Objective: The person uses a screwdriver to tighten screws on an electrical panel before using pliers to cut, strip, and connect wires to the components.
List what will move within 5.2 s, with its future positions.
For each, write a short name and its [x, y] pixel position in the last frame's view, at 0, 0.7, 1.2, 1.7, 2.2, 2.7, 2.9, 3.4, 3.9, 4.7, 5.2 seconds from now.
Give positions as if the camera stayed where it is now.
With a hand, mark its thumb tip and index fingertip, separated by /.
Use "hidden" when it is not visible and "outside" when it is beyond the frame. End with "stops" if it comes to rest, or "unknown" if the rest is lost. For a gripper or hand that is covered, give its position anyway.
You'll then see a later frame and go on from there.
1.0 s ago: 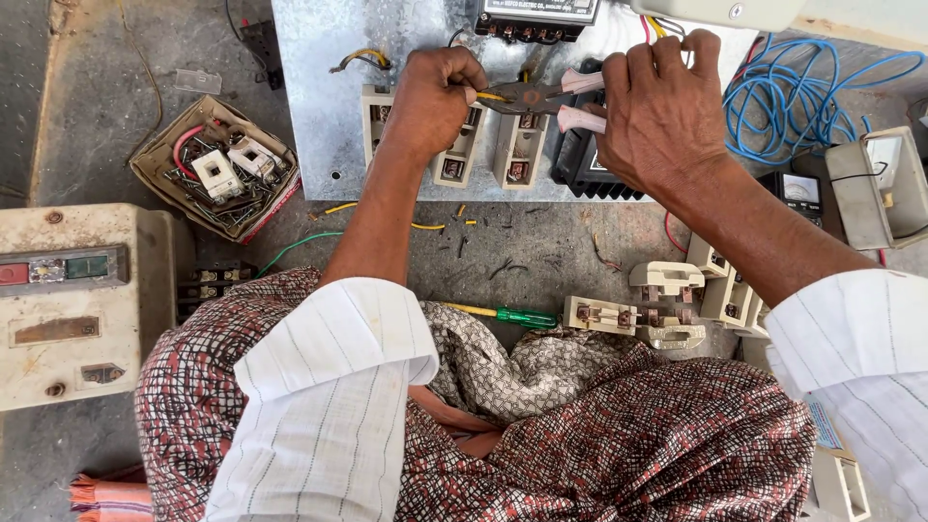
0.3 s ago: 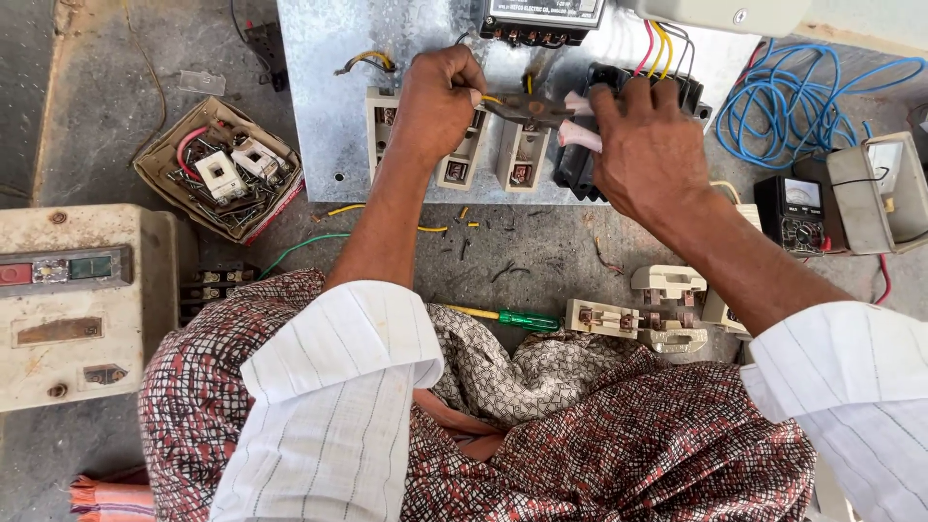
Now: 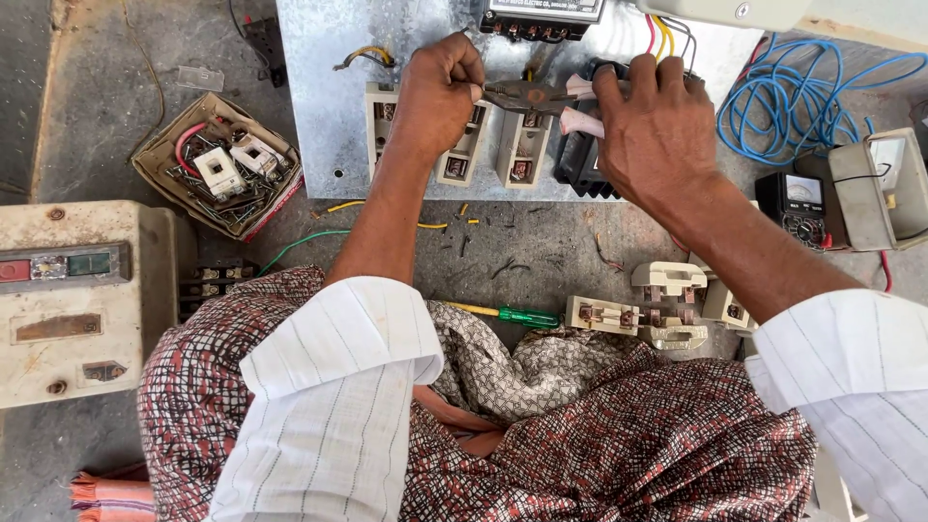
pliers with pink handles: [561, 103] [557, 115] [562, 110] [567, 103] [563, 117] [565, 125] [564, 145] [527, 168] [510, 145] [514, 135] [508, 147]
short yellow wire: [480, 91] [479, 93] [477, 85] [487, 86] [483, 86] [486, 84] [490, 87] [492, 77] [492, 90] [489, 87] [487, 95]
right hand: [612, 115]/[613, 81] [604, 151]/[614, 115] [618, 129]/[604, 88] [614, 111]/[620, 80] [604, 151]/[613, 110] [598, 161]/[607, 134] [570, 184]/[581, 169] [509, 200]/[515, 191] [486, 176]/[493, 169] [507, 171]/[547, 121] [484, 192]/[490, 181]

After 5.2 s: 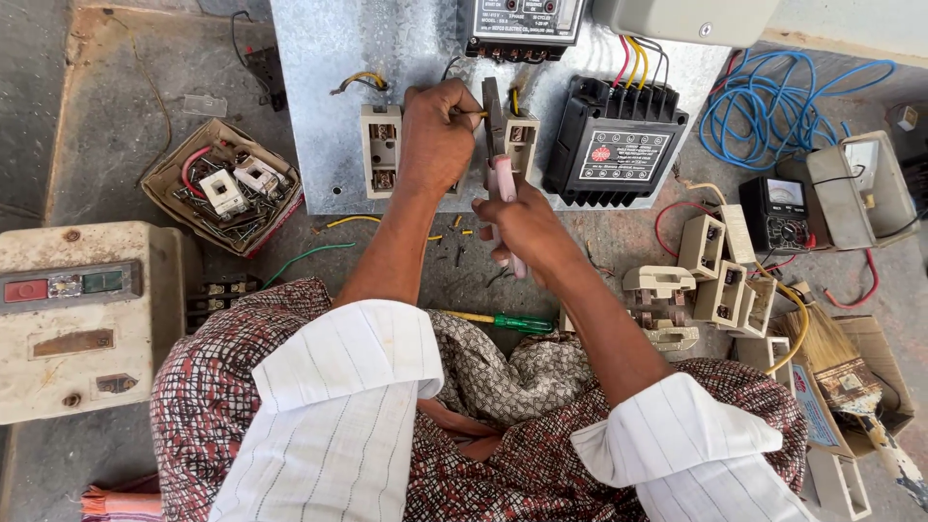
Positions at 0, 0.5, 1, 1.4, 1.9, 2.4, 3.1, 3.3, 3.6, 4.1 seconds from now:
pliers with pink handles: [499, 162] [503, 160] [515, 147] [507, 152] [503, 161] [494, 160] [543, 147] [545, 154] [541, 136] [539, 213]
short yellow wire: [477, 113] [480, 113] [480, 108] [479, 111] [478, 113] hidden hidden hidden hidden [455, 99]
left hand: [469, 119]/[472, 120] [468, 122]/[478, 117] [473, 119]/[484, 110] [474, 118]/[476, 119] [481, 117]/[475, 121] [475, 132]/[455, 72] [479, 99]/[464, 86] [474, 101]/[463, 86] [477, 87]/[466, 81] [462, 89]/[449, 85]
right hand: [478, 206]/[483, 194] [479, 191]/[484, 193] [528, 188]/[548, 121] [513, 187]/[529, 156] [494, 154]/[499, 156] [458, 103]/[470, 94] [433, 123]/[453, 100] [431, 113]/[457, 117] [429, 125]/[452, 116] [519, 99]/[512, 148]

